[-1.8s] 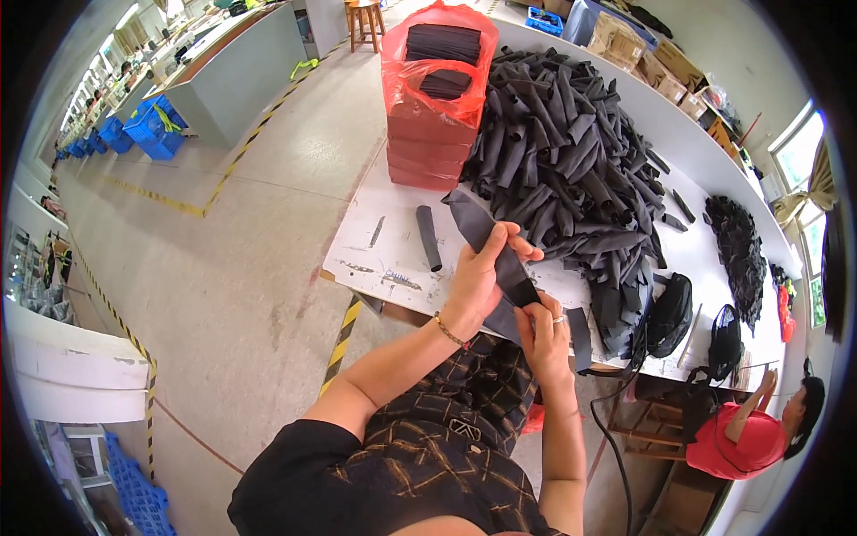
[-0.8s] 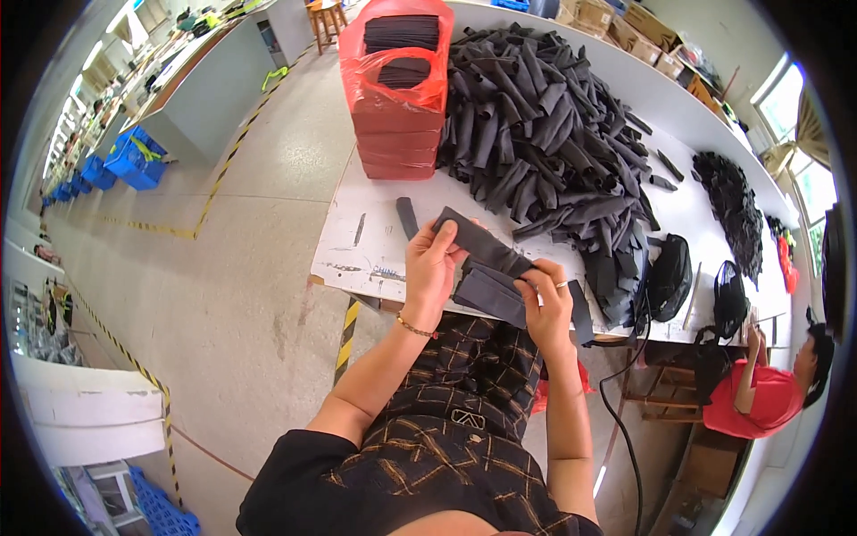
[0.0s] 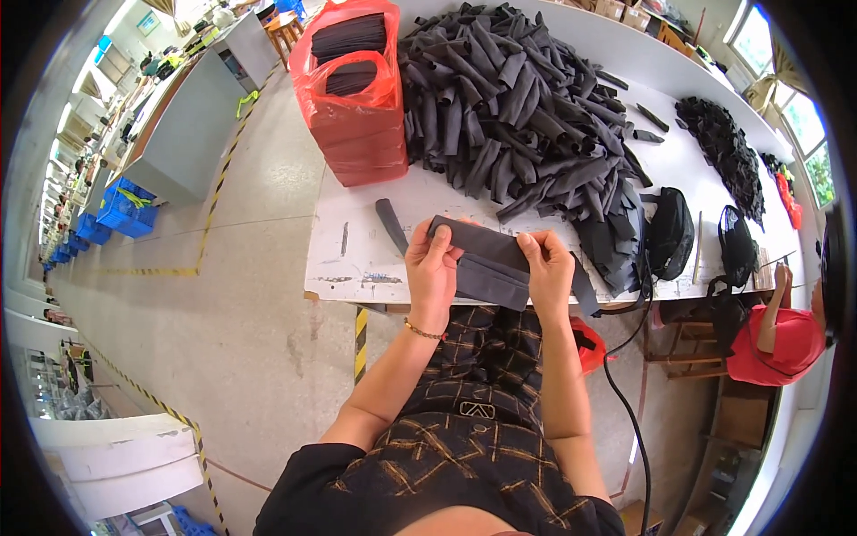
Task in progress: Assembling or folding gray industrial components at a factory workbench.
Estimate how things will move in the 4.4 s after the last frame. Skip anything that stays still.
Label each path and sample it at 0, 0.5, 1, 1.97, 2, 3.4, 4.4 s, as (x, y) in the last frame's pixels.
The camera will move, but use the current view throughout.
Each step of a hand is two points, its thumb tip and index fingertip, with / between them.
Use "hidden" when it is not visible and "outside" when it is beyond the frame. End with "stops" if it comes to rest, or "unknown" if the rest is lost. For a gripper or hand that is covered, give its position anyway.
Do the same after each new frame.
gray fabric sleeve: (481, 244) (475, 253) (463, 239) (479, 251) (480, 255) (476, 276) (487, 288)
left hand: (441, 227)/(445, 217) (449, 223)/(457, 212) (421, 205)/(426, 190) (455, 230)/(459, 232) (459, 233)/(463, 234) (480, 241)/(495, 241) (461, 281)/(461, 264)
right hand: (521, 237)/(524, 244) (499, 244)/(506, 245) (512, 259)/(508, 247) (510, 267)/(514, 252) (514, 265)/(520, 248) (487, 265)/(484, 263) (515, 295)/(513, 291)

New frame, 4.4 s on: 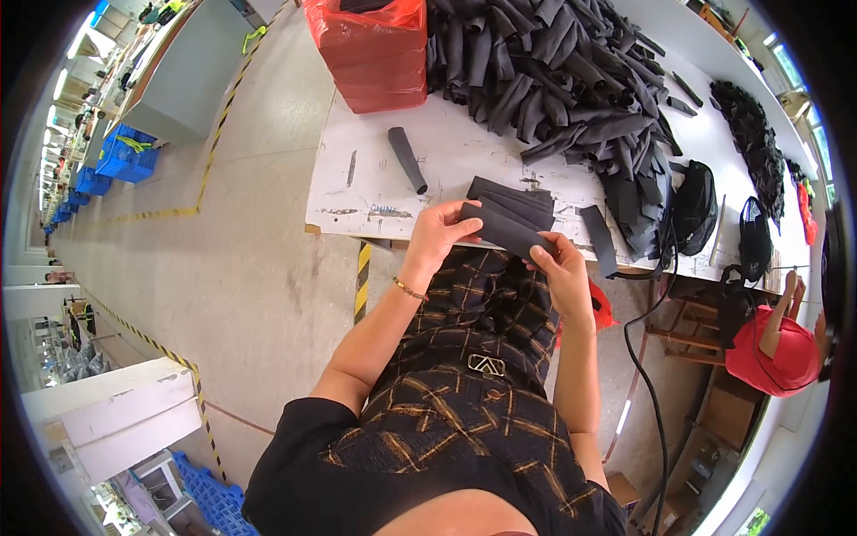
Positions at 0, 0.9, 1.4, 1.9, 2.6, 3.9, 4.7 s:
gray fabric sleeve: (407, 159) (407, 159) (407, 159) (407, 159) (448, 152) (489, 156) (476, 149)
flat dark insert strip: (599, 240) (599, 240) (599, 240) (592, 242) (584, 245) (570, 206) (524, 202)
left hand: (479, 220)/(480, 203) (489, 222)/(473, 202) (506, 235)/(510, 223) (417, 162)/(408, 170) (443, 154)/(446, 157) (492, 159)/(496, 154) (506, 152)/(526, 154)
right hand: (536, 243)/(533, 238) (532, 238)/(548, 231) (527, 207)/(524, 195) (581, 212)/(585, 206) (577, 264)/(590, 239) (536, 203)/(543, 179) (519, 215)/(532, 196)

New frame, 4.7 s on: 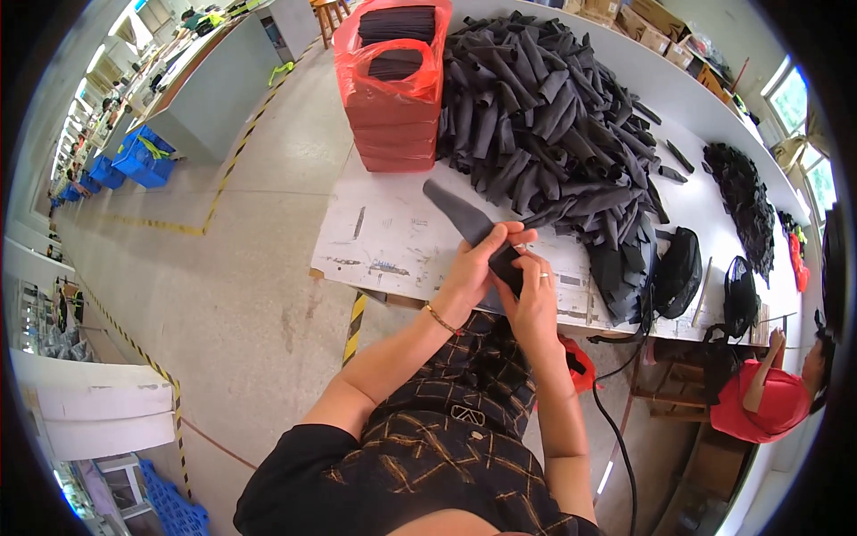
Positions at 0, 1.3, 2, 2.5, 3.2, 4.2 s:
gray fabric sleeve: (471, 225) (469, 236) (467, 231) (478, 235) (500, 251) (515, 302)
right hand: (507, 283)/(519, 267) (517, 275)/(519, 271) (505, 275)/(511, 275) (528, 249)/(530, 252) (528, 295)/(542, 276) (529, 277)/(529, 276)

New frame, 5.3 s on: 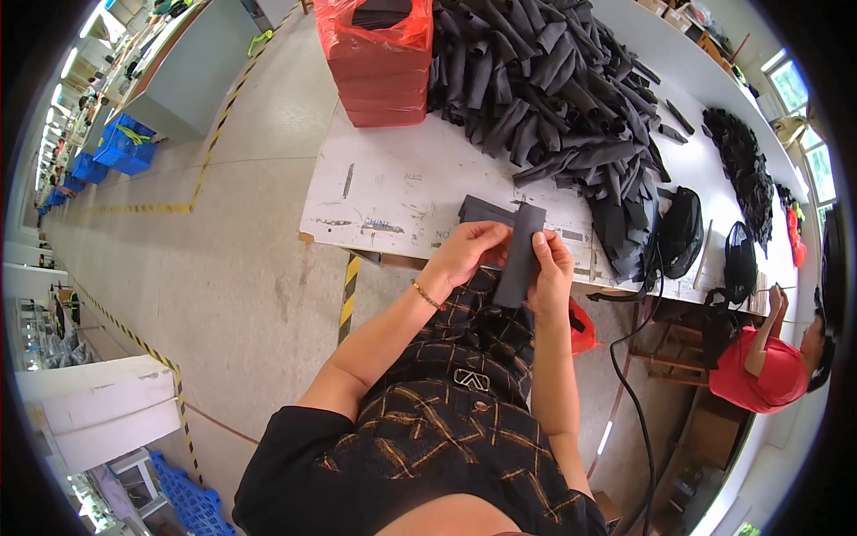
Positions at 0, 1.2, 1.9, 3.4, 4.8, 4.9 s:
gray fabric sleeve: (518, 256) (491, 276) (492, 255) stops
gray fabric sleeve: hidden hidden hidden (465, 171) (476, 184) (490, 193)
left hand: (509, 234)/(514, 239) (474, 269)/(480, 261) (484, 120)/(482, 112) (478, 162)/(493, 163) (501, 173)/(519, 172) (516, 192)/(533, 193)
right hand: (539, 236)/(533, 235) (529, 262)/(535, 263) (613, 228)/(619, 226) (526, 243)/(544, 232) (520, 248)/(532, 226) (521, 245)/(533, 228)

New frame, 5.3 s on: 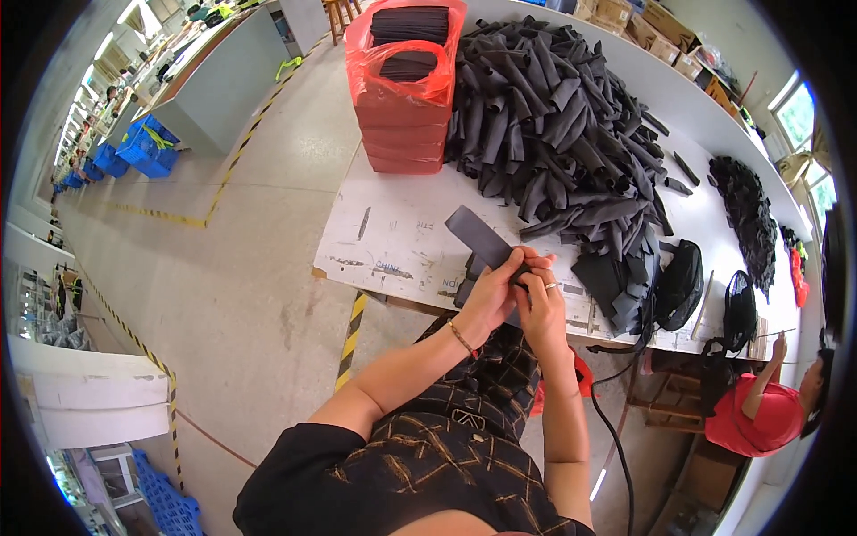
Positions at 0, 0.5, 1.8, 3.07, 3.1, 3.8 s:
gray fabric sleeve: (487, 245) (484, 249) (494, 270) (510, 278) stops
gray fabric sleeve: hidden hidden hidden (488, 159) (489, 164) (474, 222)
left hand: (515, 248)/(531, 252) (492, 236)/(513, 237) (465, 228)/(469, 226) (490, 150)/(481, 152) (492, 157)/(484, 162) (481, 233)/(482, 212)
right hand: (518, 291)/(525, 279) (518, 289)/(524, 285) (529, 282)/(534, 275) (582, 293)/(594, 280) (583, 294)/(592, 282) (547, 319)/(566, 295)

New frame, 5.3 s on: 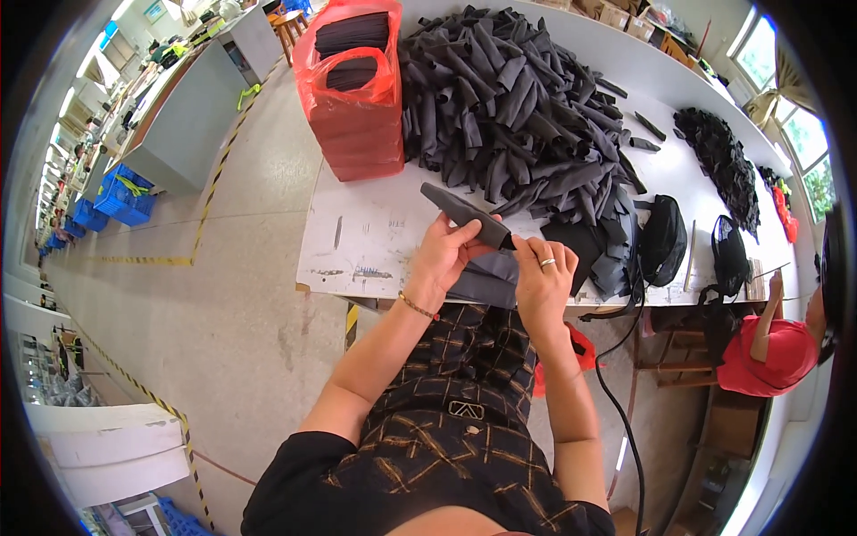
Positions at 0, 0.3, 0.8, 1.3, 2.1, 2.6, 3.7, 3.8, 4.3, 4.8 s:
gray fabric sleeve: (463, 214) (443, 215) (443, 221) (451, 227) (457, 234) (455, 230) (480, 244) (481, 246) (481, 264) (485, 262)
flat dark insert strip: (522, 247) (501, 258) (497, 263) (495, 257) hidden hidden hidden hidden hidden hidden
left hand: (477, 219)/(475, 207) (483, 219)/(489, 209) (470, 218)/(486, 219) (466, 216)/(484, 214) (465, 222)/(485, 221) (453, 210)/(479, 209) (444, 228)/(445, 211) (447, 226)/(451, 213) (440, 219)/(455, 224) (468, 176)/(469, 181)
right hand: (521, 258)/(520, 238) (494, 267)/(508, 232) (499, 281)/(507, 262) (499, 279)/(505, 265) (499, 269)/(504, 265) (501, 251)/(502, 255) (527, 257)/(521, 254) (525, 256)/(515, 257) (515, 258)/(508, 263) (545, 262)/(554, 261)

